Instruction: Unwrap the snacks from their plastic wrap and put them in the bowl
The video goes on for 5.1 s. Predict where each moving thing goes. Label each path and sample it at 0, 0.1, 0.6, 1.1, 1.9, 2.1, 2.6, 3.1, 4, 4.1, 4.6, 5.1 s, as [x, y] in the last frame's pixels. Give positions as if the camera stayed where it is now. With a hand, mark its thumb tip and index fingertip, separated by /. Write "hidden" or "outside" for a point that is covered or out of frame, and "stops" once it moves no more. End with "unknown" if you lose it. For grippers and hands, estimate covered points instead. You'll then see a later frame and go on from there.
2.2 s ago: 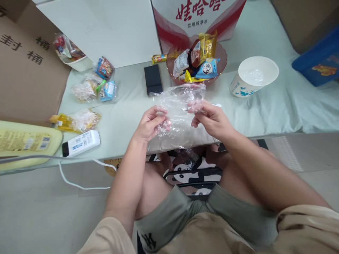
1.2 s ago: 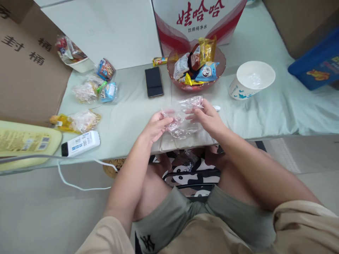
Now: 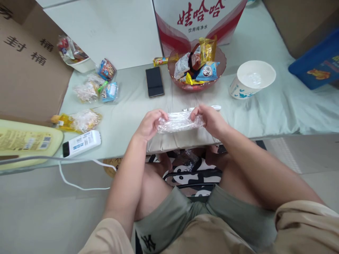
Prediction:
clear plastic wrap: [181, 121] [181, 119] [184, 107] [186, 122] hidden hidden hidden hidden hidden hidden hidden hidden
light blue snack packet: [110, 92] [110, 92] [110, 92] [110, 92] [110, 92] [110, 92] [110, 92] [110, 91] [178, 115] [179, 111] [182, 116] [184, 118]
clear plastic wrap: [110, 93] [110, 93] [110, 93] [110, 93] [110, 93] [110, 93] [110, 93] [111, 92] [180, 117] [181, 113] [183, 118] [184, 118]
left hand: [165, 116]/[165, 118] [172, 123]/[169, 113] [185, 119]/[180, 104] [189, 117]/[183, 116] [182, 116]/[179, 104] [182, 117]/[180, 110] [174, 126]/[176, 128] unknown
right hand: [192, 108]/[193, 117] [186, 119]/[190, 110] [184, 116]/[187, 116] [188, 127]/[193, 124] [240, 90]/[239, 91] [245, 86]/[239, 89] [156, 71]/[144, 74] [123, 106]/[114, 100] [184, 126]/[185, 107] [185, 125]/[185, 116] [189, 116]/[191, 120] [190, 112]/[194, 115]

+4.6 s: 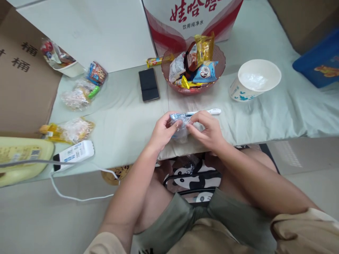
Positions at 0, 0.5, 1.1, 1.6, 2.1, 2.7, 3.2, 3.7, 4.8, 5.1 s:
light blue snack packet: [179, 125] [181, 126] [180, 116] [161, 113] [163, 111] [179, 123] [175, 117] [176, 120] [211, 99] [200, 77]
clear plastic wrap: [181, 127] [181, 127] [180, 114] [162, 113] [164, 111] [176, 120] [175, 119] [175, 132] [179, 131] [177, 133]
white utility knife: [205, 112] [205, 112] [205, 112] [198, 114] [186, 115] [209, 107] stops
left hand: [184, 120]/[180, 117] [187, 132]/[180, 112] [176, 125]/[164, 102] [160, 116]/[156, 109] [167, 118]/[155, 102] [168, 118]/[163, 110] [151, 117]/[150, 112] [156, 133]/[157, 132] [148, 116]/[145, 119] [153, 116]/[149, 119]
right hand: [187, 125]/[190, 129] [188, 118]/[192, 122] [186, 116]/[193, 120] [202, 115]/[200, 110] [192, 119]/[186, 120] [196, 124]/[188, 108] [202, 117]/[195, 105] [191, 140]/[189, 139] [215, 100]/[209, 90] [206, 107]/[204, 94]

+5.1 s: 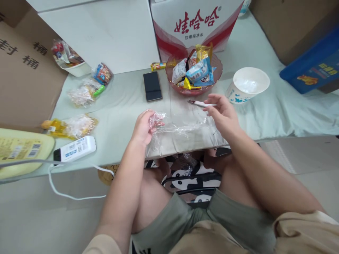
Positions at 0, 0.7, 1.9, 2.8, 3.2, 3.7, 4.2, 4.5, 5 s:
clear plastic wrap: [179, 128] [170, 129] [174, 128] [181, 116] [180, 118] [181, 119] [175, 131] [185, 143] [183, 127]
left hand: [157, 112]/[153, 115] [148, 117]/[144, 111] [152, 120]/[154, 121] [162, 127]/[158, 120] [157, 114]/[153, 115] [156, 118]/[148, 108] [155, 123]/[153, 109] [168, 133]/[165, 119] [160, 119]/[167, 110]
right hand: [206, 104]/[204, 94] [198, 133]/[189, 116] [205, 122]/[194, 118] [200, 109]/[203, 114] [200, 109]/[204, 112] [210, 116]/[209, 103] [204, 140]/[192, 120] [190, 140]/[186, 112] [185, 127]/[184, 127]

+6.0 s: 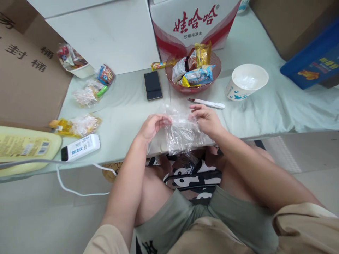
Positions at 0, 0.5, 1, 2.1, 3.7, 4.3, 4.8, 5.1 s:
clear plastic wrap: [181, 130] [180, 125] [179, 123] [192, 112] hidden hidden hidden hidden
yellow snack packet: [86, 125] [86, 125] [86, 125] [86, 125] [86, 125] [86, 125] [86, 125] [99, 127]
clear plastic wrap: [85, 125] [85, 125] [85, 125] [85, 125] [85, 125] [85, 125] [85, 125] [98, 128]
left hand: [165, 117]/[168, 121] [171, 126]/[160, 109] [172, 120]/[173, 114] [174, 119]/[167, 114] [174, 116]/[173, 121] [173, 126]/[165, 129] unknown
right hand: [192, 118]/[188, 118] [182, 124]/[185, 105] [184, 119]/[186, 119] [188, 119]/[193, 117] [234, 85]/[237, 87] [223, 34]/[226, 41] [93, 129]/[72, 127] [101, 129]/[90, 128]

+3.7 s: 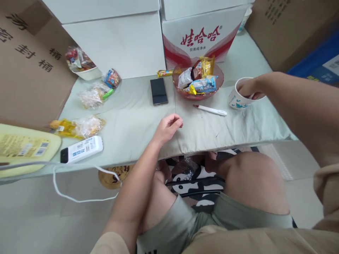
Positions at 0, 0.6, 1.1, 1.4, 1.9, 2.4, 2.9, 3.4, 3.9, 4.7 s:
white utility knife: [211, 110] [211, 110] [211, 110] [211, 110] [211, 110] [211, 110] [211, 110] [206, 111] [187, 111] [209, 108]
yellow snack packet: [90, 126] [90, 126] [90, 126] [102, 129] [173, 127] [190, 116] [186, 113] [169, 111] [172, 110] [187, 122]
clear plastic wrap: [88, 126] [88, 126] [88, 126] [102, 129] [173, 127] [190, 116] [186, 113] [169, 112] [173, 111] [186, 123]
left hand: [183, 119]/[181, 124] [180, 130]/[173, 132] unknown
right hand: [235, 94]/[238, 96] [230, 50]/[232, 56] [99, 130]/[77, 128] [106, 130]/[94, 129] [177, 133]/[165, 130] [193, 126]/[182, 119] [199, 127]/[183, 120] [209, 113]/[207, 111] [191, 119]/[188, 126] [209, 111]/[205, 107]

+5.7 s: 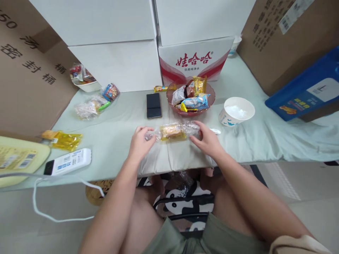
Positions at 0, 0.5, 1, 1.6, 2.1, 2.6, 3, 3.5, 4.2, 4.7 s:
yellow snack packet: [173, 132] [172, 139] [174, 142] [200, 134] [220, 85] [205, 88] [211, 95] stops
clear plastic wrap: [173, 131] [171, 146] [169, 154] [178, 163] [177, 159] [178, 163] [175, 161] [167, 160] [175, 146] [182, 136]
left hand: [156, 136]/[155, 131] [154, 148]/[156, 142] [161, 142]/[160, 143] [167, 137]/[161, 137] [166, 137]/[162, 137] [165, 140]/[162, 140] [162, 140]/[159, 137] [141, 137]/[141, 127] [157, 155]/[164, 151] [151, 146]/[149, 146]
right hand: [191, 136]/[192, 125] [192, 152]/[185, 144] [187, 145]/[181, 133] [196, 140]/[195, 128] [217, 80]/[227, 72] [203, 95]/[209, 88] [198, 111]/[194, 108] [188, 158]/[179, 139] [194, 177]/[180, 167] [211, 134]/[210, 129]

